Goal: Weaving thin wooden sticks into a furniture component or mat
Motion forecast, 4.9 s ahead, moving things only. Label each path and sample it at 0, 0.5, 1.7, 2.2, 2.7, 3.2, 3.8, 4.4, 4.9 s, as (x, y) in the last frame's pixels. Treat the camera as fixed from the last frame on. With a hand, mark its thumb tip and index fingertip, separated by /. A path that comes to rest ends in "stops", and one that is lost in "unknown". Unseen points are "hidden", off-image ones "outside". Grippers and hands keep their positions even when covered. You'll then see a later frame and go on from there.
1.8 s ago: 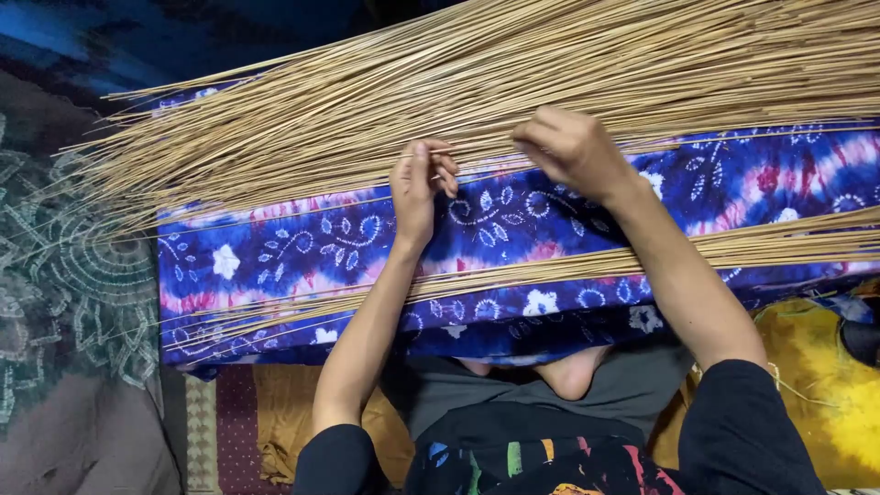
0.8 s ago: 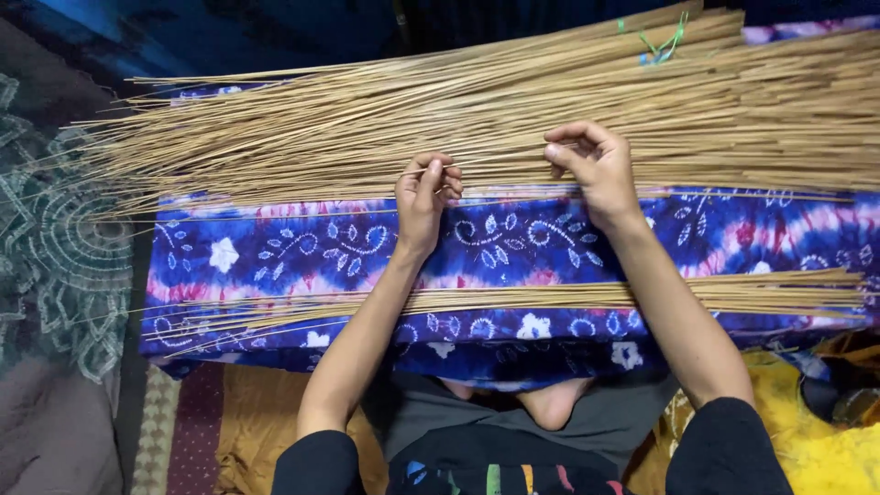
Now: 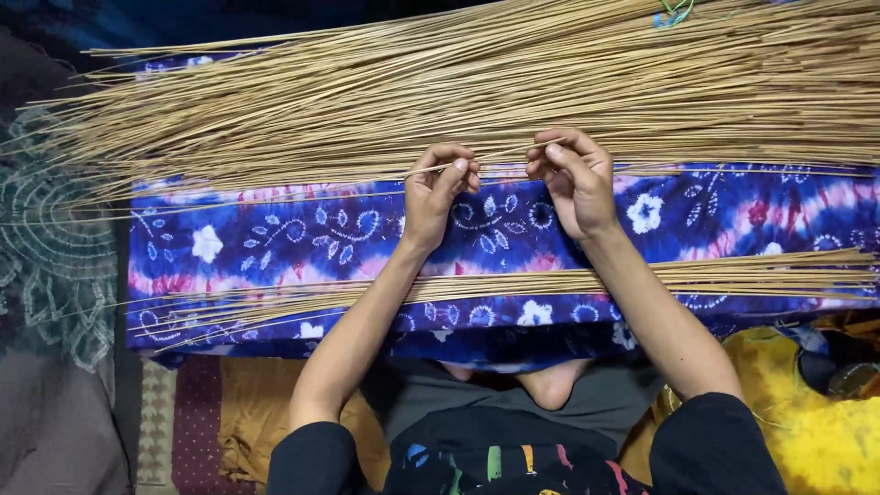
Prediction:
thin tan wooden stick: (498, 153) (500, 150) (506, 153) (509, 163) (511, 166) (512, 163) (517, 164) (515, 153) (511, 154)
left hand: (463, 160)/(468, 152) (458, 154)/(463, 147) (467, 160)/(468, 150) (481, 167)/(484, 158) (509, 181)/(508, 170) (502, 175)/(502, 177) (492, 168)/(500, 158) (470, 161)/(479, 152) (471, 163)/(477, 153)
right hand: (553, 147)/(544, 136) (564, 142)/(559, 130) (553, 151)/(546, 139) (543, 159)/(536, 150) (535, 167)/(531, 156) (544, 162)/(538, 150) (538, 164)/(536, 152) (558, 154)/(556, 143) (558, 156)/(562, 144)

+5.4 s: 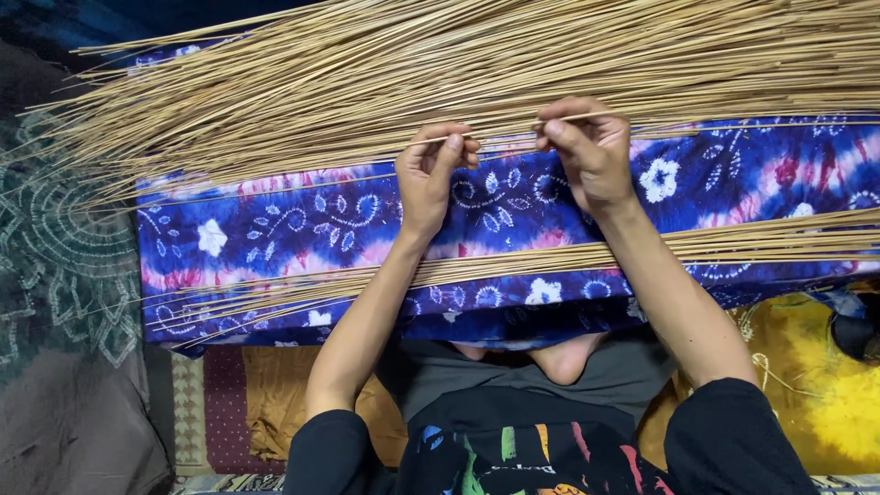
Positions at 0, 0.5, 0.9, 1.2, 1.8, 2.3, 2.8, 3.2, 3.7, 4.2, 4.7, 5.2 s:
left hand: (458, 135)/(468, 127) (464, 139)/(472, 141) (475, 146)/(477, 134) (468, 143)/(471, 146) (464, 142)/(464, 144) (474, 145)/(474, 143) (466, 144)/(464, 146) (468, 143)/(466, 134) (454, 142)/(453, 143) (429, 128)/(425, 121) (454, 135)/(468, 127) (445, 133)/(460, 125)

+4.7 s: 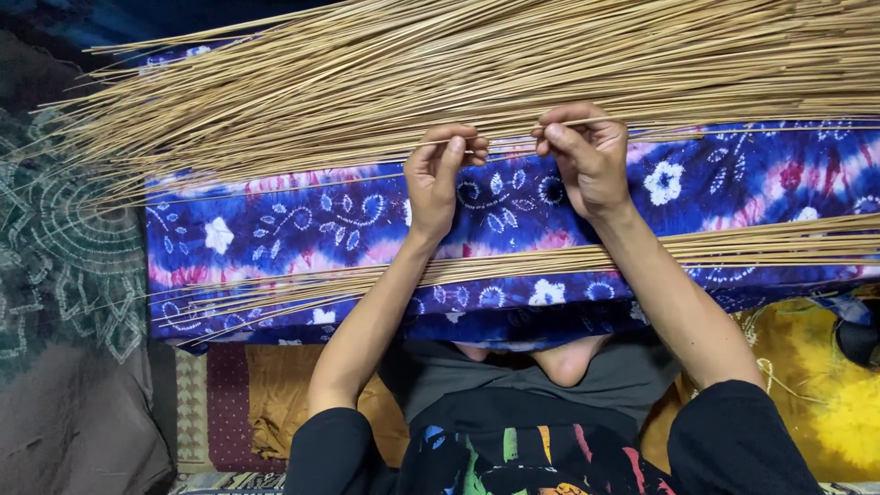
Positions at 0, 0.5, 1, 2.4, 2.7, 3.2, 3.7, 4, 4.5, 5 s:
left hand: (460, 136)/(473, 128) (450, 134)/(466, 126) (442, 134)/(456, 128) (488, 149)/(497, 168) (459, 133)/(459, 120) (466, 136)/(482, 129) (464, 134)/(482, 129) (481, 143)/(497, 136) stops
right hand: (549, 126)/(547, 117) (553, 125)/(549, 113) (557, 119)/(543, 115) (525, 140)/(518, 131) (550, 120)/(540, 116) (542, 125)/(538, 117) (550, 126)/(548, 117) (525, 141)/(523, 130) (528, 136)/(525, 125) (528, 134)/(527, 125)

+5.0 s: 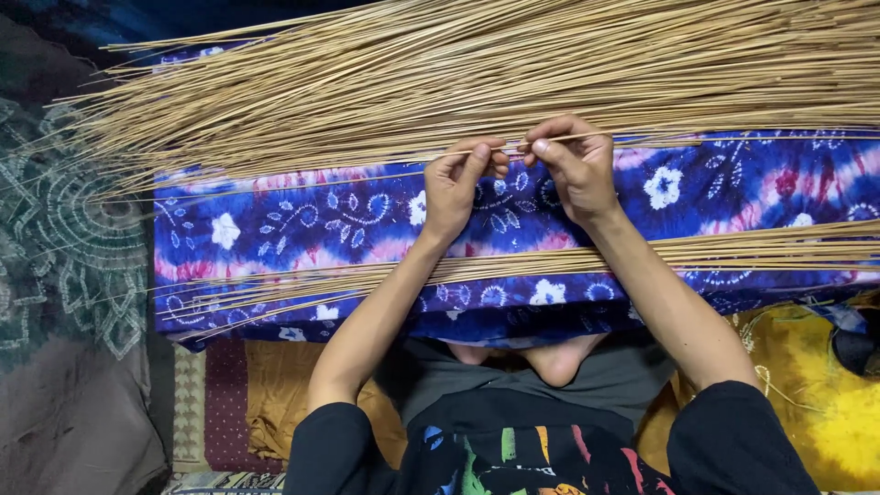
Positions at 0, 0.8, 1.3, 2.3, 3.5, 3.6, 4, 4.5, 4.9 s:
thin tan wooden stick: (512, 146) (512, 146) (508, 128) (508, 150) (506, 144) (506, 141) (508, 149) (506, 138) (504, 146)
left hand: (484, 144)/(502, 138) (492, 149)/(506, 146) (481, 146)/(471, 136) (480, 153)/(488, 147) (476, 149)/(485, 141) (471, 146)/(481, 138) (484, 155)/(496, 143) (462, 143)/(475, 135) (470, 148)/(486, 141)
right hand: (535, 140)/(533, 131) (538, 139)/(536, 131) (557, 126)/(554, 119) (527, 144)/(524, 138) (533, 139)/(531, 131) (540, 132)/(535, 127) (526, 141)/(523, 135) (546, 128)/(543, 123) (530, 139)/(527, 131)

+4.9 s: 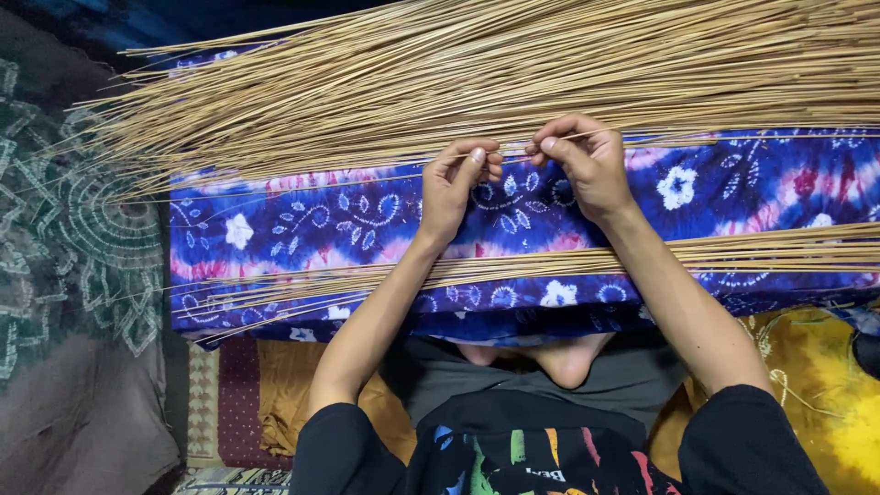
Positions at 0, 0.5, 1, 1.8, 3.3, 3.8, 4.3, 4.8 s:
left hand: (480, 149)/(495, 142) (487, 151)/(500, 144) (493, 155)/(506, 149) (477, 147)/(489, 139) (489, 153)/(501, 145) (426, 131)/(462, 124) (377, 124)/(415, 114) (307, 132)/(338, 111)
right hand: (540, 140)/(537, 131) (533, 146)/(531, 140) (533, 147)/(529, 143) (539, 139)/(538, 130) (524, 151)/(520, 141) (542, 134)/(538, 127) (544, 133)/(541, 127) (551, 129)/(548, 124)

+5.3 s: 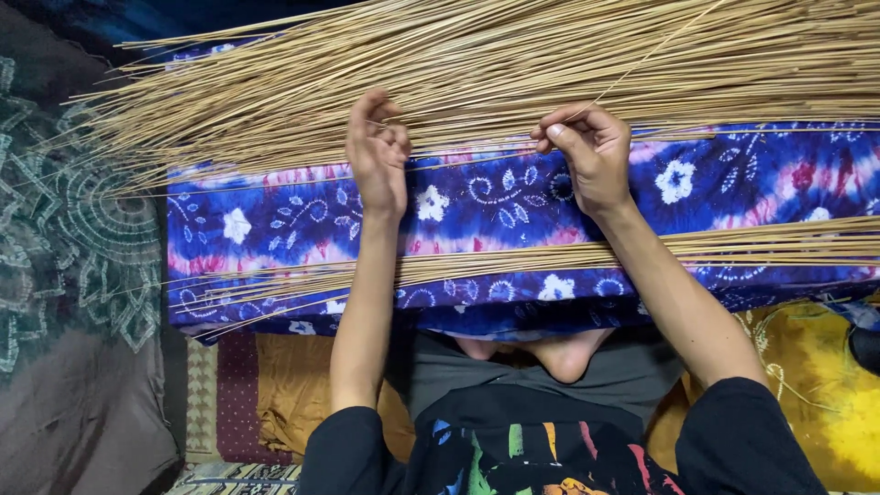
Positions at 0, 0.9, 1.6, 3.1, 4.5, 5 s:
thin tan wooden stick: (512, 136) (478, 140) (482, 138) (488, 131) (480, 130) (486, 121)
left hand: (370, 117)/(381, 91) (463, 140)/(465, 131) (471, 136)/(480, 131) (470, 137)/(476, 125) (442, 131)/(450, 126) (418, 127)/(426, 120)
right hand: (549, 134)/(550, 120) (480, 141)/(486, 128) (488, 137)/(492, 126) (505, 126)/(505, 117) (506, 128)/(504, 118) (550, 114)/(548, 104)

